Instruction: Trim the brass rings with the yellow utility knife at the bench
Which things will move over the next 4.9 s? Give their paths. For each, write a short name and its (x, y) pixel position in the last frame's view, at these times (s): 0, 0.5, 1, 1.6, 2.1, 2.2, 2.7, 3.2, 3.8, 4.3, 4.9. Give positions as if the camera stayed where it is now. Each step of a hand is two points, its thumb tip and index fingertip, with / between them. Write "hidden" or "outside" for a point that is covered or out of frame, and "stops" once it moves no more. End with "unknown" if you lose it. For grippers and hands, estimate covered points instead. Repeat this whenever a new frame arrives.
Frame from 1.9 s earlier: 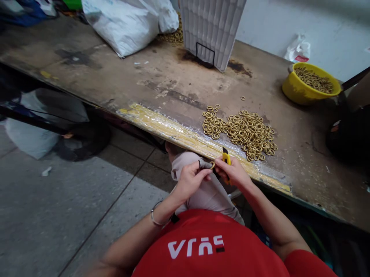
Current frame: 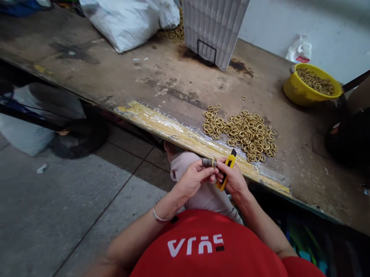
yellow utility knife: (228, 167) (221, 172) (233, 154) (238, 144) (231, 165) (231, 166) (222, 169) (220, 168) (230, 163) (230, 162) (229, 169)
brass ring: (214, 163) (213, 166) (217, 180) hidden hidden hidden hidden hidden hidden hidden hidden
brass ring: hidden hidden hidden (228, 143) (217, 164) (216, 164) (217, 162) (215, 163) (211, 163) (214, 170) (213, 167)
left hand: (218, 170)/(216, 170) (215, 172)/(212, 175) (215, 181)/(211, 186) (215, 171)/(209, 175) (216, 166)/(214, 168) (216, 167)/(214, 169) (217, 167)/(215, 169) (213, 167)/(212, 169) (209, 169)/(210, 168) (207, 174)/(212, 167) (213, 169)/(211, 172)
right hand: (217, 161)/(218, 165) (221, 170)/(218, 171) (235, 155)/(232, 155) (231, 143)/(231, 147) (221, 160)/(218, 163) (220, 161)/(217, 164) (223, 166)/(218, 165) (223, 164)/(219, 164) (216, 161)/(213, 166) (216, 164)/(215, 166) (218, 166)/(216, 166)

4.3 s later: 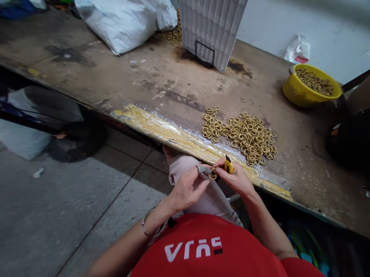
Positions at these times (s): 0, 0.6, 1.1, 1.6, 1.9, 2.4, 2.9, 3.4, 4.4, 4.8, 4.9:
yellow utility knife: (229, 167) (228, 173) (223, 177) (232, 159) (234, 150) (235, 164) (223, 177) (230, 155) (236, 166) (237, 171) (237, 172)
brass ring: (213, 175) (212, 172) (215, 172) (218, 184) (218, 182) hidden hidden hidden hidden hidden hidden
left hand: (206, 179)/(211, 171) (212, 174)/(210, 177) (215, 175)/(213, 179) (214, 187)/(212, 192) (217, 188)/(209, 189) (216, 170)/(215, 172) (218, 174)/(214, 178) (212, 179)/(208, 189) (216, 183)/(210, 186) (217, 180)/(214, 180) (216, 177)/(212, 178)
right hand: (215, 169)/(214, 170) (217, 171)/(215, 171) (223, 176)/(216, 173) (235, 163)/(230, 161) (239, 149)/(235, 149) (221, 165)/(220, 169) (225, 173)/(219, 171) (234, 160)/(230, 159) (225, 161)/(228, 164) (227, 166)/(230, 169) (227, 167)/(230, 170)

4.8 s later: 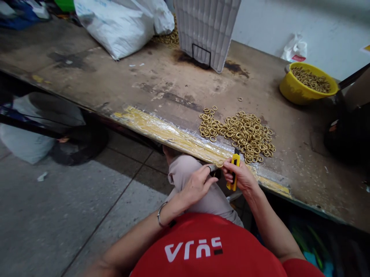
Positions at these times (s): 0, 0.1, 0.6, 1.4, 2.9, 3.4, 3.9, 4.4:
yellow utility knife: (234, 168) (233, 169) (230, 170) (222, 164) (218, 173) (224, 144) (224, 141) (225, 163)
brass ring: (220, 164) (219, 165) (211, 168) (211, 172) hidden hidden hidden hidden
brass ring: hidden hidden hidden hidden (213, 166) (216, 176) hidden hidden
brass ring: hidden hidden hidden hidden hidden hidden (216, 143) (212, 166)
left hand: (215, 178)/(212, 178) (214, 175)/(210, 176) (212, 172)/(210, 175) (210, 178)/(209, 180) (213, 170)/(210, 173) (213, 182)/(208, 186) (208, 171)/(206, 170) (211, 172)/(210, 172)
right hand: (224, 163)/(227, 166) (223, 164)/(227, 168) (218, 169)/(219, 176) (228, 166)/(225, 166) (220, 172)/(215, 171) (225, 146)/(223, 145) (215, 143)/(219, 149) (212, 161)/(217, 169)

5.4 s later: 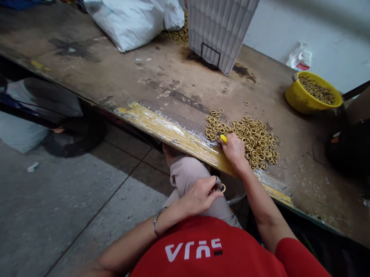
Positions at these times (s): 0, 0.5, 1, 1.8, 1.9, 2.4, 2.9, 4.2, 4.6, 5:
yellow utility knife: (224, 139) (229, 160) (223, 176) (217, 139) (216, 137) (232, 163) (224, 174) (249, 160) (282, 159) (252, 148)
brass ring: hidden (215, 163) (218, 170) (223, 189) hidden hidden hidden hidden hidden hidden
left hand: (223, 192)/(216, 194) (214, 167)/(210, 167) (220, 176)/(215, 176) (226, 195)/(218, 194) (224, 193)/(216, 193) (212, 166)/(211, 166) (219, 172)/(216, 176) (223, 180)/(214, 186) (233, 172)/(232, 174) (233, 164)/(233, 164)
right hand: (224, 140)/(225, 141) (219, 161)/(219, 163) (225, 175)/(218, 173) (218, 140)/(219, 139) (217, 138)/(218, 138) (219, 163)/(217, 166) (223, 172)/(218, 170) (249, 161)/(248, 156) (280, 161)/(280, 153) (255, 152)/(253, 142)

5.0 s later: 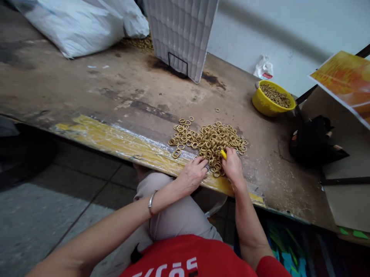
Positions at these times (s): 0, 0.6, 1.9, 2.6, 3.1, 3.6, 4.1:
yellow utility knife: (224, 155) (232, 162) (225, 123) (223, 158) (190, 166) (196, 165) (195, 174)
left hand: (205, 173)/(205, 174) (189, 153)/(182, 149) (198, 140)/(201, 134) (179, 157)/(175, 159) (178, 158)/(174, 163) (178, 160)/(177, 162) (181, 163)/(179, 166)
right hand: (226, 158)/(224, 148) (237, 162)/(233, 155) (227, 127)/(223, 124) (222, 160)/(216, 152) (189, 168)/(183, 159) (184, 162)/(186, 165) (185, 164)/(191, 168)

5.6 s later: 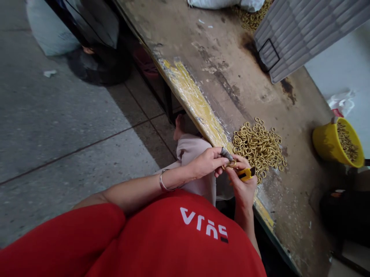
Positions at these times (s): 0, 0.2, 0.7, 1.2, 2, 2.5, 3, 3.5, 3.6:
yellow utility knife: (245, 174) (245, 174) (243, 178) (256, 181) (247, 188) (242, 187) (226, 188) (252, 181) (245, 175)
brass ring: (227, 166) (225, 170) (222, 172) (231, 171) (227, 176) (230, 184) (229, 180) (228, 189) (227, 187)
left hand: (229, 162)/(229, 162) (228, 166)/(227, 163) (227, 168)/(224, 165) (232, 169)/(231, 166) (227, 173)/(222, 173) (234, 189)/(227, 189) (228, 188)/(220, 188) (225, 192)/(219, 195) (224, 190)/(220, 189)
right hand: (228, 167)/(231, 168) (231, 167)/(236, 163) (228, 174)/(230, 179) (254, 168)/(251, 174) (235, 180)/(230, 178) (234, 180)/(230, 180) (227, 189)/(221, 185) (250, 177)/(247, 175) (246, 176)/(243, 172)

